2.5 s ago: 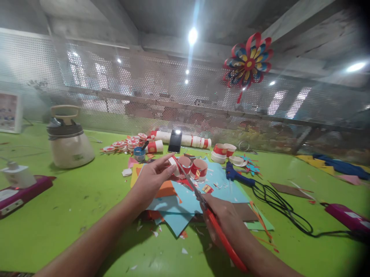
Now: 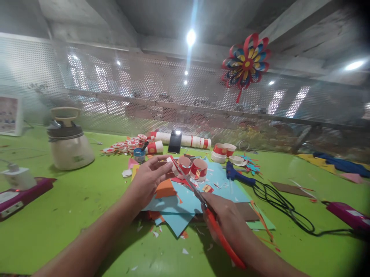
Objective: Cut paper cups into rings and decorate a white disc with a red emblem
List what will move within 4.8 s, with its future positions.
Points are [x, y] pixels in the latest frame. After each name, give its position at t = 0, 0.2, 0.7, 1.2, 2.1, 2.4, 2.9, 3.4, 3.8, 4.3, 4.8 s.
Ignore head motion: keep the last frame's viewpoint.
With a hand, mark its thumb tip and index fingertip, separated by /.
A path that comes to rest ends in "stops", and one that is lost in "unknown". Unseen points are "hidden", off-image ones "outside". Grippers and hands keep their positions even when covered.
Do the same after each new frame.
right hand: [205, 209]/[198, 212] [205, 209]/[198, 212] [206, 211]/[199, 213] [206, 208]/[198, 212] [207, 209]/[200, 211] [208, 210]/[202, 216] [207, 209]/[201, 211] [209, 211]/[204, 215] [208, 210]/[202, 211] [209, 213]/[203, 216] [208, 211]/[202, 213]

